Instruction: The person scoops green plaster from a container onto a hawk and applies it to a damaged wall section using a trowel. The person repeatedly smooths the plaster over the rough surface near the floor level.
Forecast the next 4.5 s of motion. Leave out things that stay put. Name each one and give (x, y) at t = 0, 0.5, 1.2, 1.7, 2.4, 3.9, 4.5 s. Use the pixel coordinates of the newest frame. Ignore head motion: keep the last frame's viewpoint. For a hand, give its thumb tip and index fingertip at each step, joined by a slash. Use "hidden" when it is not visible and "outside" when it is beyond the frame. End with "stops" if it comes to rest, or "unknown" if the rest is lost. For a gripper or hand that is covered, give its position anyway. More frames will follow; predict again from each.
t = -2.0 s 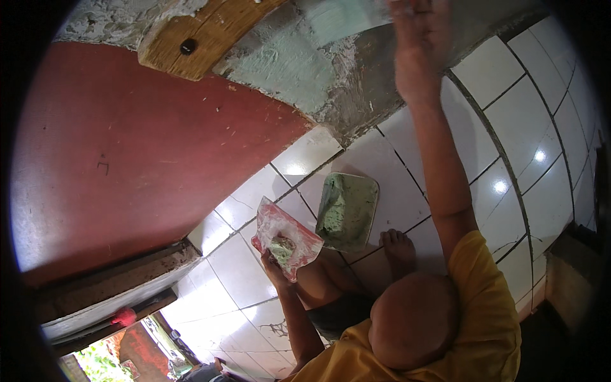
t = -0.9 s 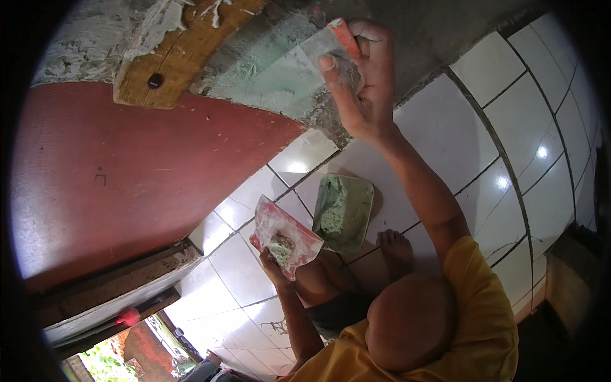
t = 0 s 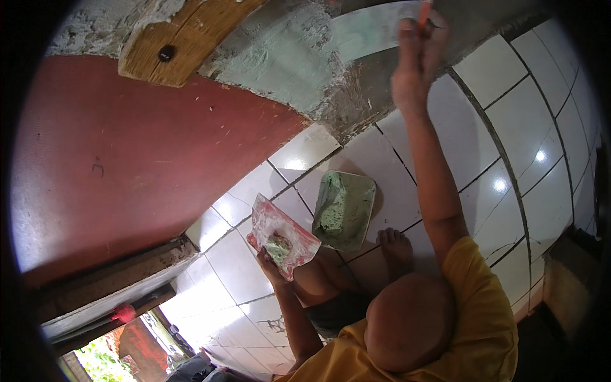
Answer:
metal scraper trowel with orange grip: (377, 29) (358, 36) (389, 15) (368, 16) (430, 22) (350, 178) (329, 211)
red plastic hawk with plaster: (282, 237) (281, 238) (281, 237) (281, 238) (281, 238) (307, 230) (297, 228)
left hand: (262, 249)/(270, 238) (261, 248)/(269, 237) (262, 249)/(269, 236) (261, 250)/(269, 239) (261, 250)/(267, 239) (279, 246)/(286, 232) (283, 248)/(284, 235)
right hand: (405, 25)/(418, 12) (384, 32)/(403, 11) (428, 13)/(437, 3) outside (447, 34)/(450, 15) (356, 187)/(360, 163) (352, 217)/(331, 214)

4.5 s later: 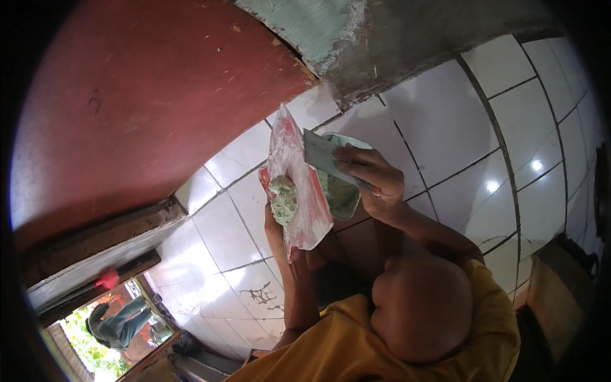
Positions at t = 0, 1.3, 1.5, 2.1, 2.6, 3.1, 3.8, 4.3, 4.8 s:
metal scraper trowel with orange grip: (336, 160) (375, 169) (370, 180) (419, 54) (351, 29) (334, 11) (271, 17) (261, 13) (240, 23)
red plastic hawk with plaster: (297, 183) (321, 202) (317, 201) (287, 193) (288, 195) (288, 196) stops
left hand: (280, 202)/(281, 190) (306, 181)/(317, 166) (299, 178)/(311, 167) (262, 203)/(275, 190) (262, 205)/(274, 191) (262, 204)/(274, 192) (262, 204)/(276, 192) (264, 202)/(278, 191) (265, 199)/(281, 190)
right hand: (359, 171)/(339, 163) (374, 157)/(362, 137) (368, 168)/(355, 147) (406, 80)/(449, 71) (340, 46)/(371, 47) (316, 27)/(348, 18) (244, 52)/(266, 22) (238, 49)/(257, 21) (213, 61)/(232, 35)

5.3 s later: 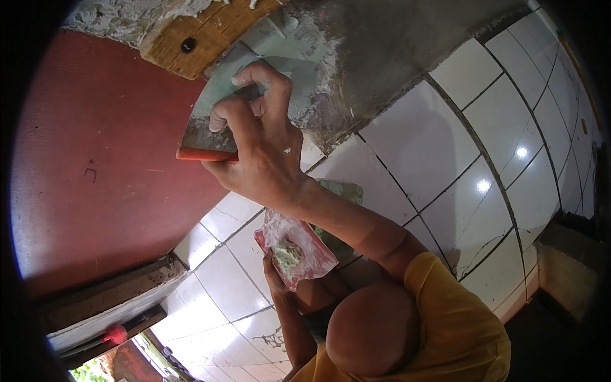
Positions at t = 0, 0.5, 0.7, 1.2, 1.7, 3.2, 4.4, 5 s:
metal scraper trowel with orange grip: (227, 103) (242, 183) (378, 97) (300, 62) (236, 80) (312, 44) (347, 21) (315, 30)
right hand: (208, 147)/(221, 122) (255, 214)/(254, 199) (339, 148)/(367, 143) (278, 93)/(297, 82) (217, 117)/(226, 114) (336, 46)/(338, 20) (384, 7)/outside (344, 12)/(360, 8)

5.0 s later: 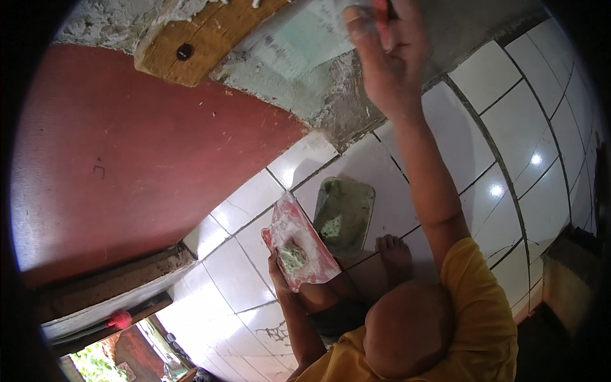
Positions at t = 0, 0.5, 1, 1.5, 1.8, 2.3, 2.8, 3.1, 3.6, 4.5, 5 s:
metal scraper trowel with orange grip: (320, 33) (337, 36) (358, 27) (389, 24) (384, 27) (368, 63) (281, 82) (265, 93) (231, 85) (227, 199) (404, 87)
red plastic hawk with plaster: (298, 244) (299, 244) (299, 243) (298, 243) (299, 242) (298, 244) (298, 244) (299, 243) (299, 244) (305, 261) (300, 242)
right hand: (352, 13)/(371, 8) (383, 17)/(385, 6) (397, 12)/(400, 2) (410, 17)/(414, 14) (424, 27)/(433, 24) (352, 85)/(382, 85) (260, 118)/(276, 96) (245, 132)/(250, 112) (216, 119)/(215, 107) (240, 230)/(235, 225) (407, 119)/(434, 92)

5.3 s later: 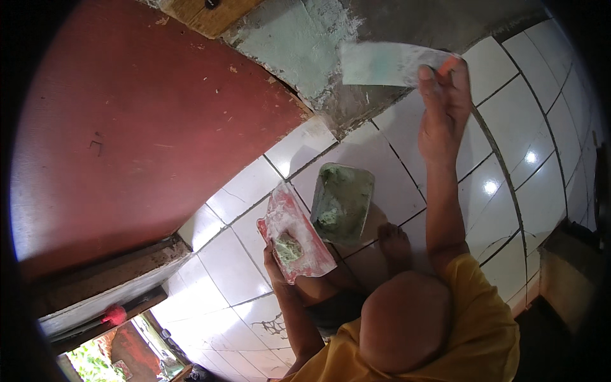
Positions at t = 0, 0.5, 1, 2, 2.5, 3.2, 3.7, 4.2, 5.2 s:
metal scraper trowel with orange grip: (396, 65) (368, 62) (349, 67) (307, 79) (286, 91) (288, 107) (247, 171) (350, 124) (439, 28)
right hand: (419, 72)/(429, 58) (366, 90)/(388, 102) (342, 97)/(353, 98) (283, 113)/(299, 105) (264, 125)/(275, 113) (265, 148)/(275, 139) (265, 193)/(269, 189) (386, 130)/(379, 116) (467, 44)/(463, 13)

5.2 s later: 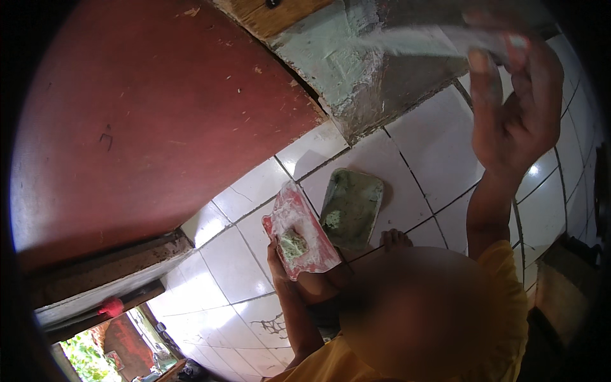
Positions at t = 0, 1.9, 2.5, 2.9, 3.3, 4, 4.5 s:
metal scraper trowel with orange grip: (441, 40) (453, 22) (343, 177) (326, 185) (353, 199) (343, 173) (343, 187)
red plastic hawk with plaster: (298, 234) (298, 233) (310, 227) (313, 227) (310, 231) (304, 223) (305, 223)
right hand: (464, 54)/(460, 29) (462, 25)/(467, 3) (349, 156)/(334, 148) (330, 168)/(321, 160) (358, 182)/(347, 174) (366, 183)/(361, 166) (368, 199)/(358, 184)

